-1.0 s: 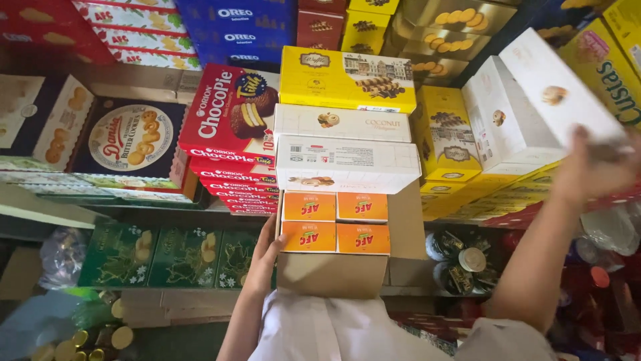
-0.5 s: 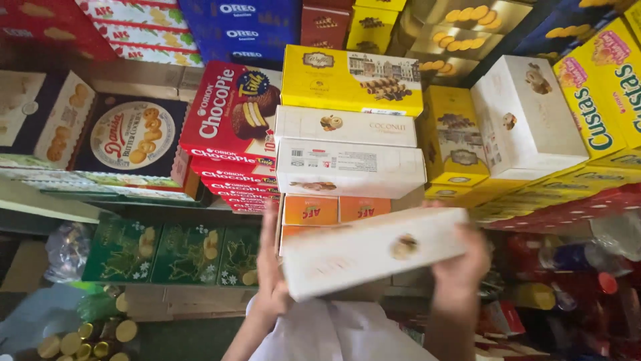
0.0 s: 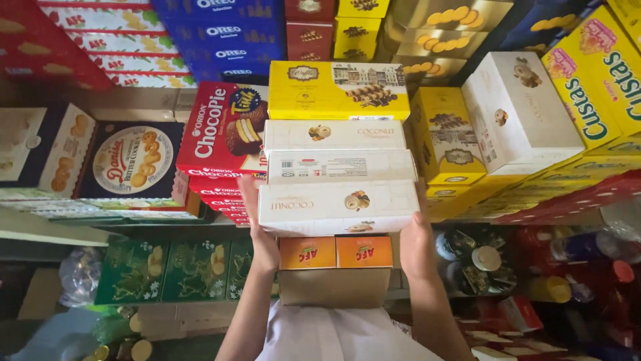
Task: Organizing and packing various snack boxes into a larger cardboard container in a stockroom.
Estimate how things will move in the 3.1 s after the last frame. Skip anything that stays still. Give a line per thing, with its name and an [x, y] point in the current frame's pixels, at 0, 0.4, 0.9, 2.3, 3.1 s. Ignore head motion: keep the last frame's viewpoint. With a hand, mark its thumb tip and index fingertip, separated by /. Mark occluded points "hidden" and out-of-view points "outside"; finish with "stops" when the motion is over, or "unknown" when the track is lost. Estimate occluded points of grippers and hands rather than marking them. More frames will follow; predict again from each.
white coconut cookie box: [521, 110] [521, 110] [525, 112] [368, 278] [351, 249]
left hand: [241, 204]/[250, 173] [257, 208]/[276, 178] [309, 235]/[287, 196] [300, 334]/[265, 261] [261, 278]/[267, 212]
right hand: [414, 203]/[413, 171] [432, 197]/[437, 178] [507, 158]/[548, 144] [443, 299]/[466, 226] [425, 270]/[426, 229]

